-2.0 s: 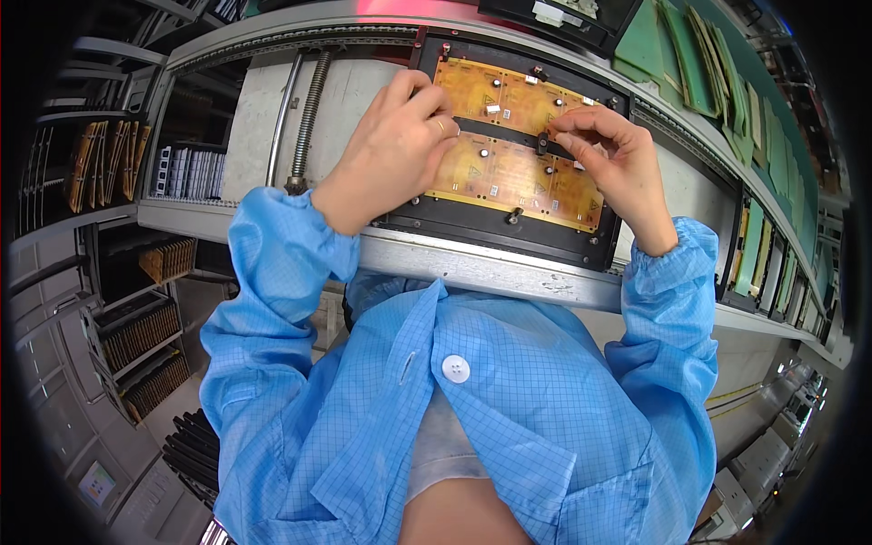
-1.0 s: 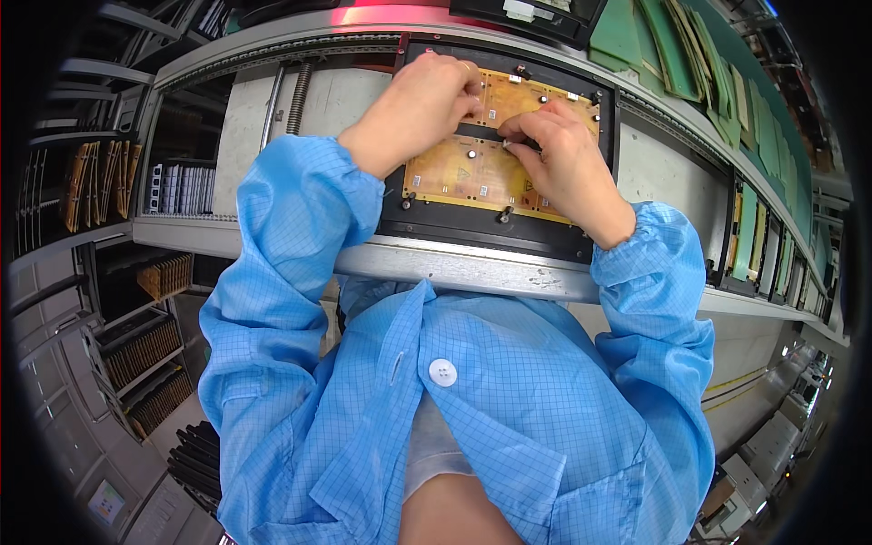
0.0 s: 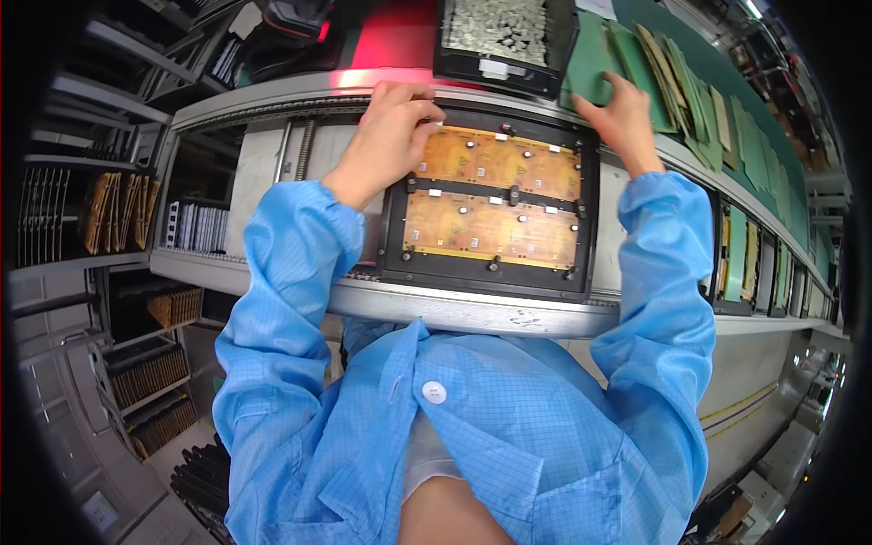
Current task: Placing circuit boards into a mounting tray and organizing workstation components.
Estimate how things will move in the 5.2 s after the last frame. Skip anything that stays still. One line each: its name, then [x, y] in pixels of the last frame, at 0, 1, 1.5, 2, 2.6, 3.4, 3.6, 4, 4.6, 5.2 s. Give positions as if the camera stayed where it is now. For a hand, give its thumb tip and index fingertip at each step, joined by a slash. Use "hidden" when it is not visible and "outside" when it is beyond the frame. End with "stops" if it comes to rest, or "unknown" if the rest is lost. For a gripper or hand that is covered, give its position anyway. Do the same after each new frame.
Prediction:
light green cover plate: hidden hidden [572, 60] [572, 60] [573, 50] [606, 131] [548, 179] [483, 175] [481, 179] [476, 183]
green cover plate: [638, 75] [633, 72] [627, 62] [644, 70] [618, 70] stops
left hand: [430, 124]/[436, 114] [436, 139]/[444, 126] [436, 149]/[440, 129] [429, 133]/[440, 115] [370, 120]/[377, 105] [372, 121]/[379, 105] [375, 124]/[382, 109] [383, 127]/[390, 111] [384, 131]/[391, 116] [380, 132]/[388, 118]
right hand: [578, 100]/[605, 75] [588, 99]/[619, 84] [617, 92]/[635, 75] [664, 97]/[672, 94] [545, 96]/[568, 63] [616, 201]/[637, 164] [523, 248]/[557, 206] [459, 234]/[475, 199] [450, 233]/[472, 201] [472, 225]/[478, 206]

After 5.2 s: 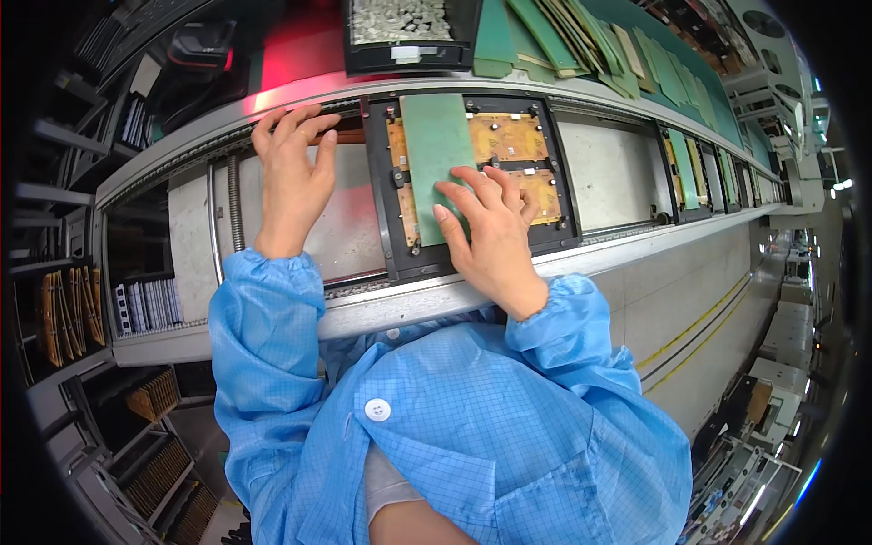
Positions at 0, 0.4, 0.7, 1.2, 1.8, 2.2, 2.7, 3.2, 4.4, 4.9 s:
teal cover plate with white label: [495, 33] [495, 33] [495, 33] [495, 33] [495, 33] outside [516, 24] [522, 31] [522, 155] [521, 159]
green cover plate: [542, 33] [542, 33] [532, 25] [540, 14] [563, 8] [563, 8] [563, 8] [563, 8] hidden hidden
left hand: [329, 137]/[334, 121] [318, 140]/[320, 123] [307, 144]/[307, 130] [299, 147]/[302, 134] [299, 150]/[302, 136] [300, 149]/[302, 136] [300, 151]/[303, 139] [299, 154]/[303, 142] [299, 161]/[303, 148] [415, 185]/[430, 151]
right hand: [452, 205]/[452, 185] [580, 86]/[588, 75] [547, 62]/[567, 45] [580, 29]/[581, 35] [503, 32]/[524, 14] [508, 14]/[518, 5] [549, 45]/[555, 47] [528, 69]/[555, 56] [512, 214]/[546, 182] [585, 218]/[584, 197]

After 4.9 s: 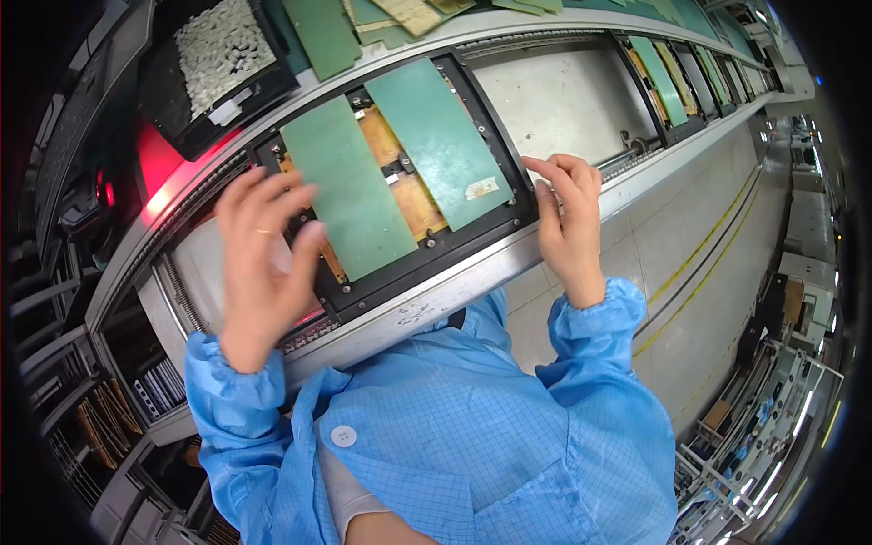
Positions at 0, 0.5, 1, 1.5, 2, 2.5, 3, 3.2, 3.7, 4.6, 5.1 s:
black mounting tray: [388, 174] [388, 174] [388, 174] [388, 174] [388, 174] [388, 174] [388, 174] [410, 161] [448, 144] [571, 103] hidden
teal cover plate with white label: [439, 140] [439, 140] [436, 135] [442, 133] [443, 130] [452, 139] [459, 133] [459, 133] [459, 133] [459, 133] hidden
left hand: [314, 230]/[311, 190] [441, 230]/[423, 141] [418, 207]/[414, 115] [415, 179]/[403, 150] [417, 179]/[410, 154] [468, 167]/[454, 100] [307, 177]/[306, 127] [290, 243]/[287, 200] [326, 235]/[337, 177] [269, 227]/[283, 171] outside
right hand: [542, 187]/[533, 162] [526, 205]/[527, 181] [446, 205]/[468, 145] [452, 197]/[466, 142] [458, 196]/[458, 150] [568, 150]/[564, 120] [551, 174]/[546, 161] [549, 191]/[546, 178] [546, 187]/[541, 170] [483, 170]/[486, 159] [310, 286]/[290, 286]

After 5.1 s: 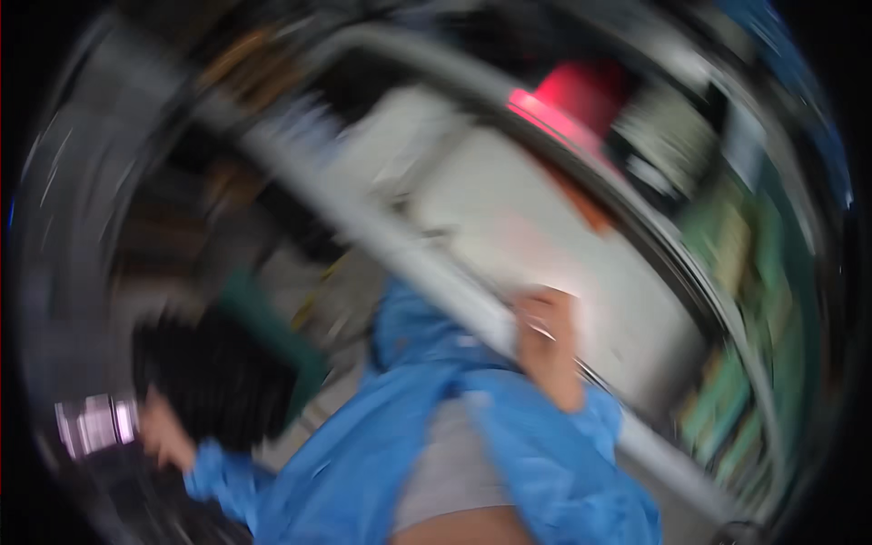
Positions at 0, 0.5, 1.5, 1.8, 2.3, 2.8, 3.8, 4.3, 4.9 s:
black mounting tray: hidden [202, 397] [192, 380] [275, 544] [474, 428] [442, 506] [440, 324] [468, 296] [303, 419]
left hand: [155, 401]/[143, 402] [209, 457]/[217, 475] [181, 408]/[168, 368] [242, 320]/[257, 220] [425, 280]/[442, 205] [409, 280]/[425, 248] [129, 132]/[112, 122] unknown
right hand: [526, 317]/[522, 302] [580, 271]/[578, 257] [395, 500]/[398, 393] [527, 528]/[623, 504] [609, 451]/[625, 441] [610, 491]/[644, 442] [587, 359]/[575, 329] [613, 349]/[623, 321] [546, 494]/[576, 423]

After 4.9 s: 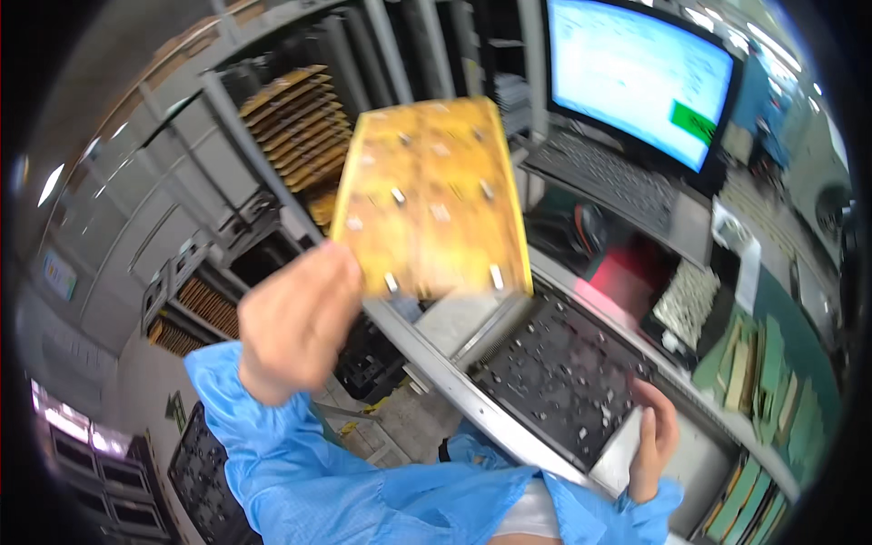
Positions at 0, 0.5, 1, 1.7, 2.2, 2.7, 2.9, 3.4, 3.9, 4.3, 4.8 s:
black mounting tray: [561, 375] [580, 393] stops
yellow circuit board strip: [470, 195] [625, 367] [613, 323] [648, 371] [649, 361] [627, 328] [624, 324] [628, 310] [601, 347] [595, 357] [597, 365]
yellow circuit board strip: [384, 202] [576, 349] [577, 309] [601, 354] [595, 340] [562, 319] [557, 310] [465, 278] [440, 291] stops
left hand: [344, 287]/[349, 263] [286, 484]/[247, 449] unknown
right hand: [652, 415]/[649, 385] [613, 375]/[619, 348] [602, 329]/[610, 306] [633, 389]/[644, 354] [625, 399]/[638, 359] [602, 352]/[625, 325] [602, 347]/[627, 322] [627, 334]/[639, 316] [609, 342]/[615, 327] [606, 354]/[610, 343] [594, 399]/[599, 366]

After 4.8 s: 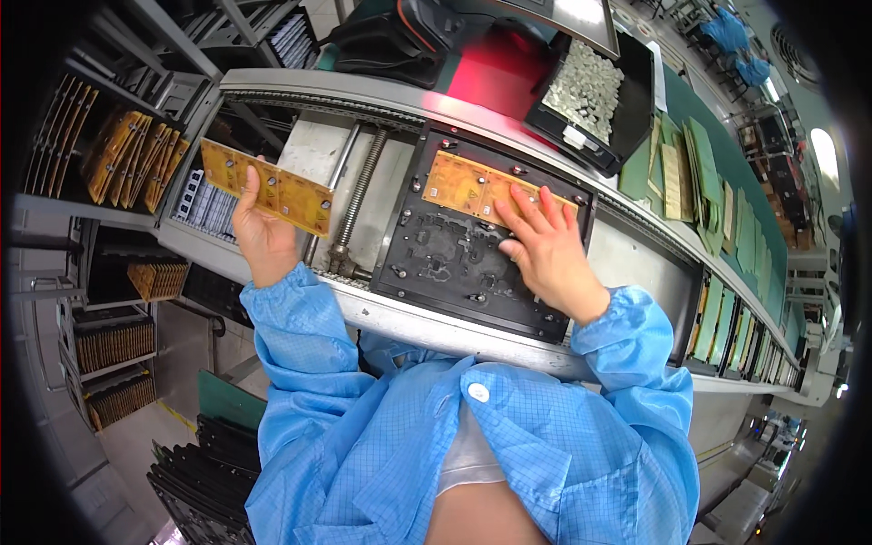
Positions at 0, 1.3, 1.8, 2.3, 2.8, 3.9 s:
yellow circuit board strip: [497, 195] [516, 205] stops
yellow circuit board strip: [267, 188] [495, 267] stops
left hand: [247, 171]/[248, 158] [414, 243]/[412, 199] [471, 273]/[470, 238] [483, 220]/[488, 214] [469, 288]/[487, 265] [470, 295]/[484, 289]
right hand: [510, 241]/[503, 198] [549, 279]/[533, 235] [546, 301]/[550, 281] [517, 247]/[531, 237] [601, 275]/[602, 260] [572, 326]/[571, 314]

